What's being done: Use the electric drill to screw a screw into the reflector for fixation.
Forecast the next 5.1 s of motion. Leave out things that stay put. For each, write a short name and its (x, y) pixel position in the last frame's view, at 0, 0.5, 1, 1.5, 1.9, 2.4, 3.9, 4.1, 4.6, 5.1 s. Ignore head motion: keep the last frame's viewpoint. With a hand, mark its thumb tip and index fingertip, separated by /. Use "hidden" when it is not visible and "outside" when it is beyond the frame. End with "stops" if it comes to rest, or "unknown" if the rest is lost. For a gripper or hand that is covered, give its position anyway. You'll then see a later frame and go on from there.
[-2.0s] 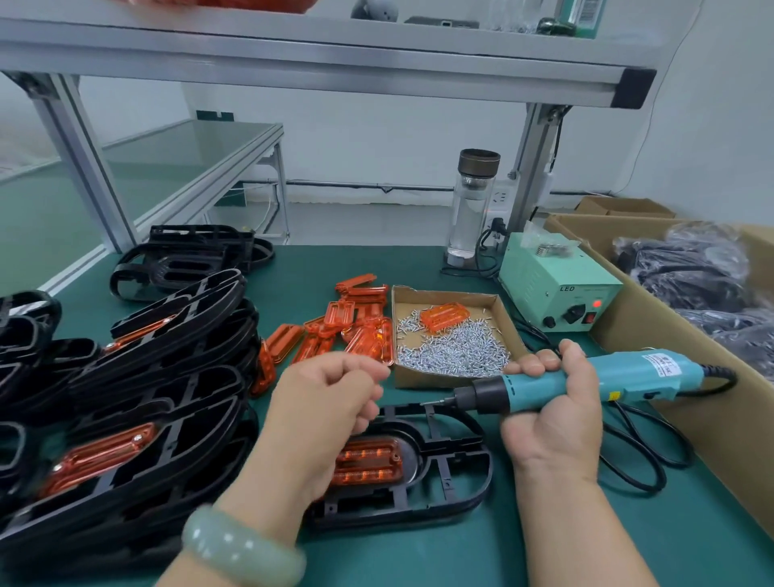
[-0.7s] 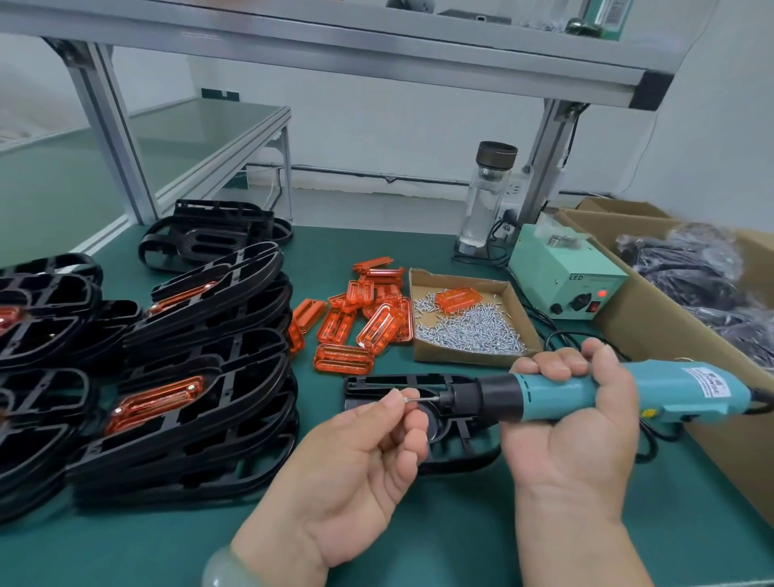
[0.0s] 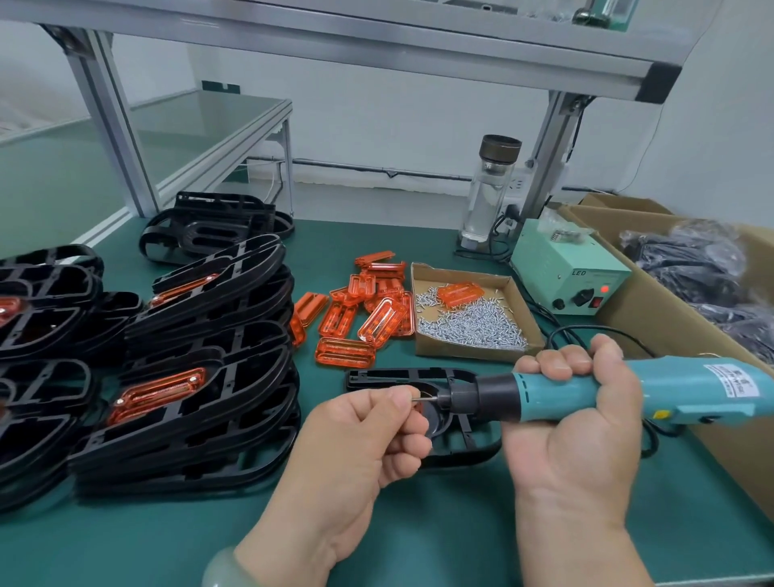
teal electric screwdriver: (605, 392) (609, 400) (610, 400) (606, 327) (578, 316) (572, 306) (509, 270) (478, 261) (489, 265) (484, 265)
small silver screw: (414, 401) (419, 403) (425, 400) (424, 385) (423, 399) (428, 405) hidden hidden hidden hidden
left hand: (408, 389)/(428, 408) (413, 389)/(428, 422) (421, 393)/(433, 384) (391, 393)/(388, 414) (386, 395)/(407, 390) (390, 390)/(409, 389) (389, 396)/(404, 387) (384, 400)/(403, 394) (386, 396)/(406, 389) (388, 392)/(404, 389)
right hand: (594, 342)/(601, 350) (597, 349)/(603, 358) (601, 346)/(604, 357) (559, 295)/(575, 303) (523, 296)/(539, 297) (508, 296)/(524, 292) (446, 286)/(452, 269) (419, 292)/(417, 272) (431, 285)/(437, 276) (420, 293)/(432, 294)

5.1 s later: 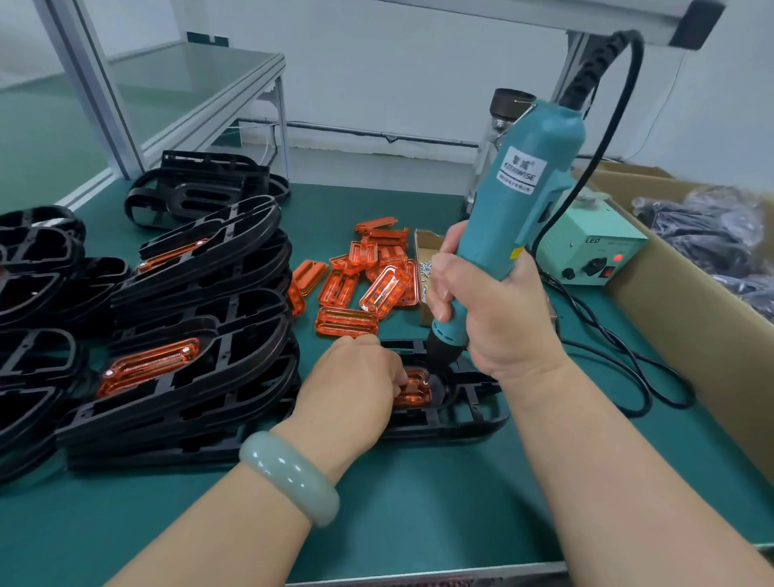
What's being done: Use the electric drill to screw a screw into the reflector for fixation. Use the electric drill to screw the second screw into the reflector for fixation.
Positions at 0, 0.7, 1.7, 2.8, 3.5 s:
teal electric screwdriver: (502, 228) (515, 236) (608, 265) (586, 302) (579, 301)
left hand: (392, 364)/(409, 361) (396, 368)/(415, 361) (402, 365)/(418, 357) (443, 283)/(466, 274) (484, 248)/(498, 253)
right hand: (430, 259)/(444, 259) (446, 255)/(455, 242) (561, 227)/(577, 235) (581, 263)/(574, 273) (568, 262)/(569, 272)

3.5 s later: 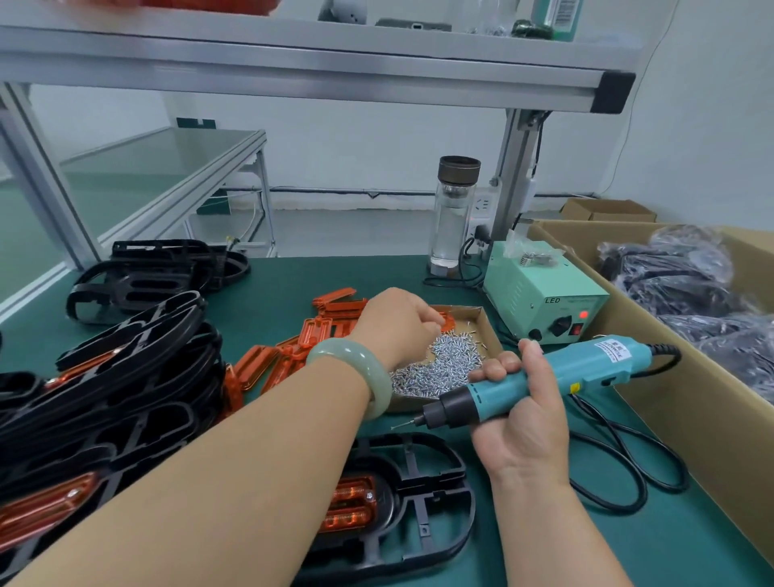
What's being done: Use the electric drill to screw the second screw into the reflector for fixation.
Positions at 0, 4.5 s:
teal electric screwdriver: (538, 380) (589, 553)
left hand: (435, 323)/(449, 329) (273, 584)/(314, 575)
right hand: (521, 337)/(523, 347) (580, 475)/(585, 476)

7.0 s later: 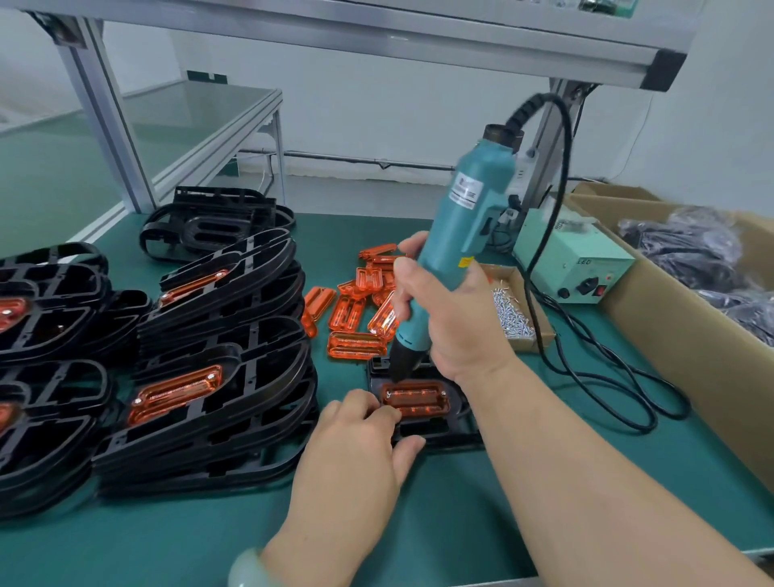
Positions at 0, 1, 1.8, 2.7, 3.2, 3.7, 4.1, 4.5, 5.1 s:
teal electric screwdriver: (450, 252) (435, 255) (431, 257) (435, 255) (598, 260) (594, 386) (579, 413) (553, 409) (548, 398)
black plastic pedal frame with orange reflector: (414, 404) (414, 404) (413, 403) (413, 403) (418, 401) (432, 402) (433, 395) (473, 336) (175, 349)
left hand: (417, 460)/(393, 429) (417, 463)/(393, 442) (427, 437)/(401, 412) (430, 423)/(407, 389) (440, 425)/(405, 399) (416, 369)/(428, 351) (460, 450)/(443, 363) (553, 379)/(473, 308) (213, 419)/(230, 273)
right hand: (393, 263)/(403, 252) (378, 276)/(382, 253) (381, 274)/(386, 260) (385, 269)/(388, 256) (548, 224)/(560, 239) (563, 368)/(563, 374) (546, 400)/(570, 389) (519, 406)/(542, 370) (523, 379)/(567, 334)

